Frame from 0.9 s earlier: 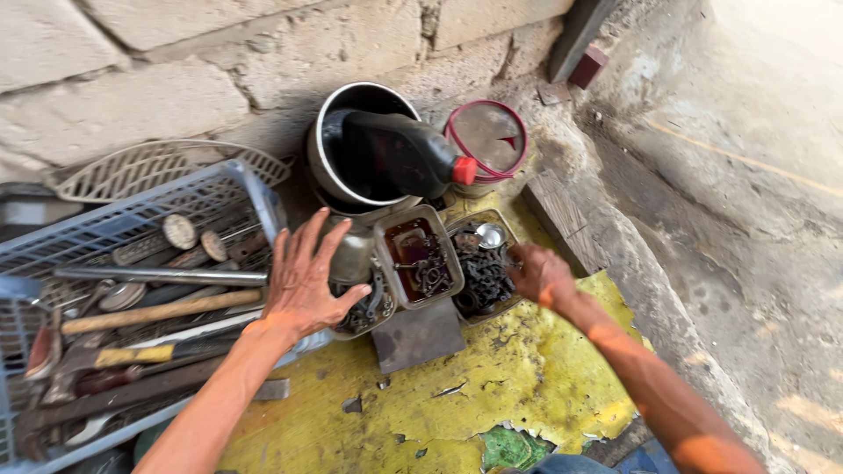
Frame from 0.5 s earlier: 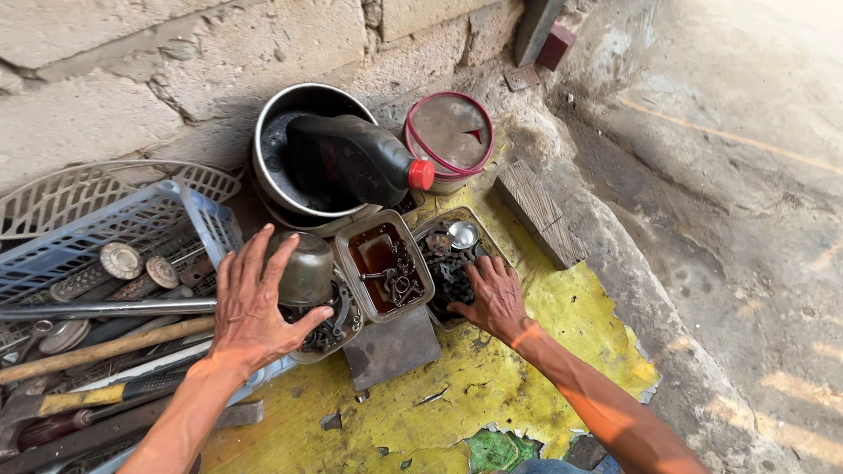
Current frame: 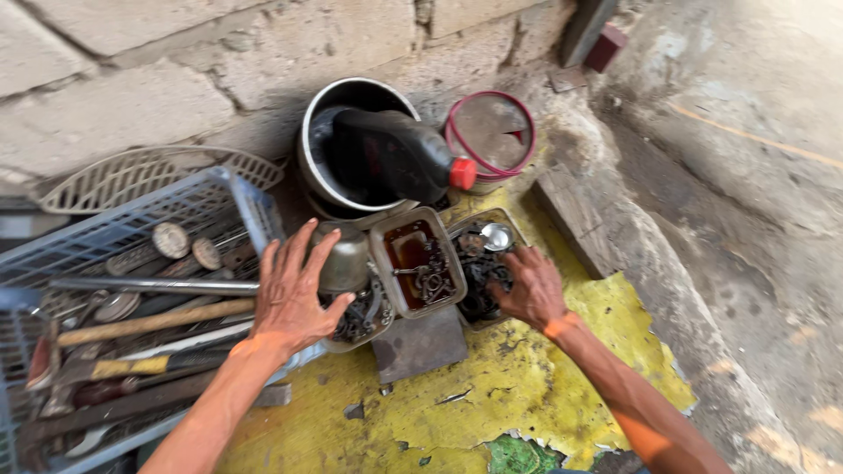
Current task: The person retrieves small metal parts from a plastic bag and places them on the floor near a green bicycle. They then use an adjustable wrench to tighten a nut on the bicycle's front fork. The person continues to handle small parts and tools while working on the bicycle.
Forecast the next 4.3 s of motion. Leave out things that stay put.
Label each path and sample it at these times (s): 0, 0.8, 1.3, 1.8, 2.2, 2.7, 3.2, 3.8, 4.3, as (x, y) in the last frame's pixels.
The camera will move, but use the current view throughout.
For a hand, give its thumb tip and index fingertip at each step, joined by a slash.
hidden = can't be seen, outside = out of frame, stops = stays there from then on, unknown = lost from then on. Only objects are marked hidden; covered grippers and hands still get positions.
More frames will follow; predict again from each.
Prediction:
small grimy metal cup: (341, 258) (310, 242) (314, 238) (319, 234) (322, 233) (315, 234) (303, 229) stops
left hand: (350, 302)/(334, 230) (333, 257)/(284, 217) (334, 254)/(281, 215) (341, 252)/(291, 212) (342, 250)/(291, 211) (329, 247)/(281, 211) (286, 245)/(258, 213) (289, 243)/(257, 209) (295, 239)/(263, 206)
right hand: (490, 286)/(501, 258) (402, 317)/(390, 295) (386, 312)/(376, 295) (398, 305)/(386, 298) (395, 293)/(360, 257) (383, 327)/(343, 299) (343, 323)/(340, 292) (337, 305)/(350, 275) (357, 297)/(369, 283)

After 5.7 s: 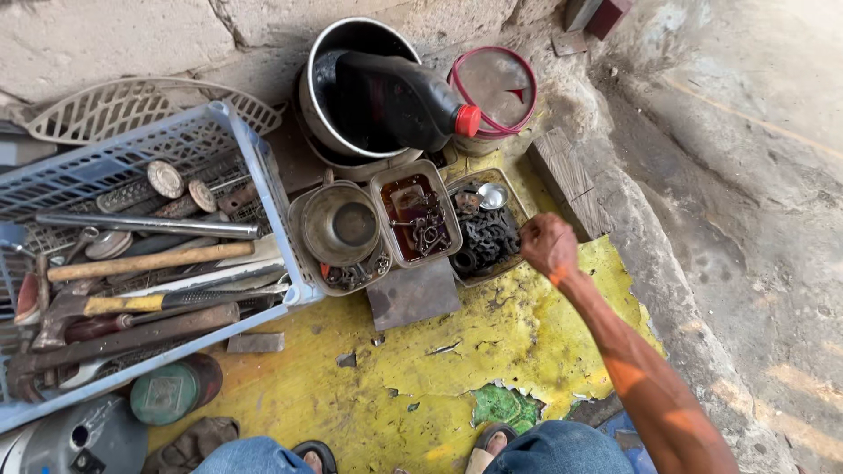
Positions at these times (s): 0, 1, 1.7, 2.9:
left hand: (492, 453)/(498, 422) (225, 290)/(225, 274) (200, 304)/(196, 291) outside
right hand: (530, 224)/(529, 228) (516, 240)/(518, 233) (501, 247)/(507, 237) (382, 234)/(374, 214)

